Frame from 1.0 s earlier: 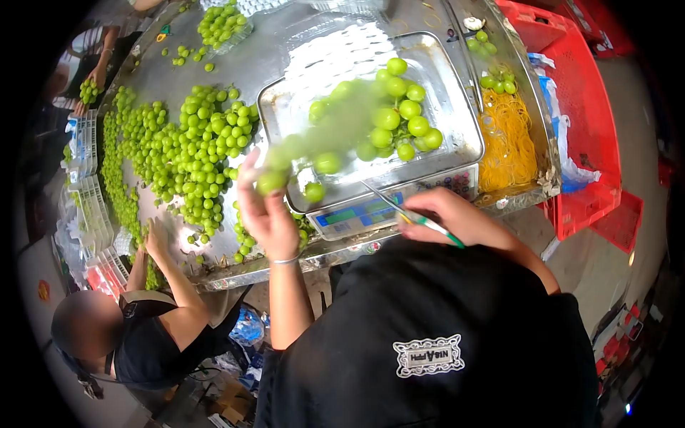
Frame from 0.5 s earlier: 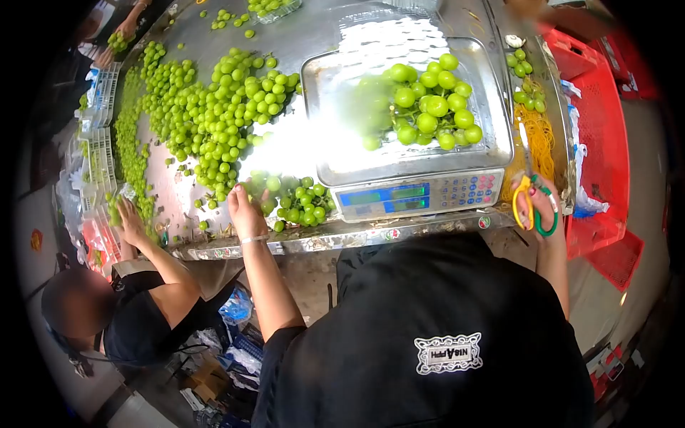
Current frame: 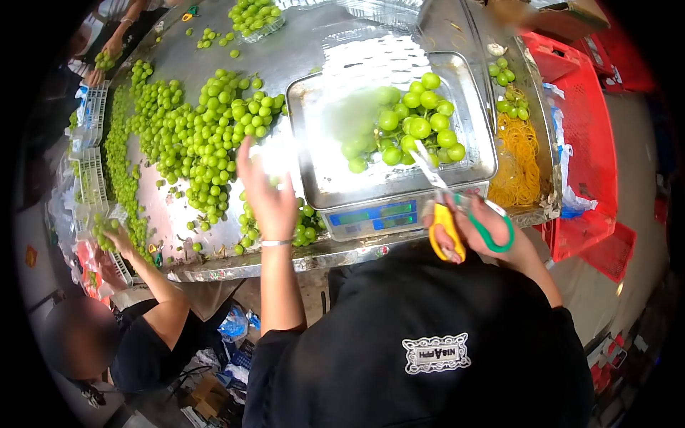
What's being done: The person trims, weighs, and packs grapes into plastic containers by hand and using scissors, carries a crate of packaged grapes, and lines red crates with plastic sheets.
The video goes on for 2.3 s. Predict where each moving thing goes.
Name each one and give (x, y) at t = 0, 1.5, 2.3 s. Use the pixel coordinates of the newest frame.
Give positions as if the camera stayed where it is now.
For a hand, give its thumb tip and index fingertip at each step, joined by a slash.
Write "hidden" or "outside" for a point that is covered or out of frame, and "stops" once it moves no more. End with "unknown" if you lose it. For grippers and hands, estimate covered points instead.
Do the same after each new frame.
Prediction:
scissors with green and yellow handles: (452, 203) (495, 214) hidden
single green grape: hidden (364, 145) (244, 197)
left hand: (287, 165)/(277, 151) (372, 151)/(364, 127) (253, 200)/(243, 195)
right hand: (478, 191)/(435, 220) (512, 195)/(480, 207) (504, 163)/(509, 144)

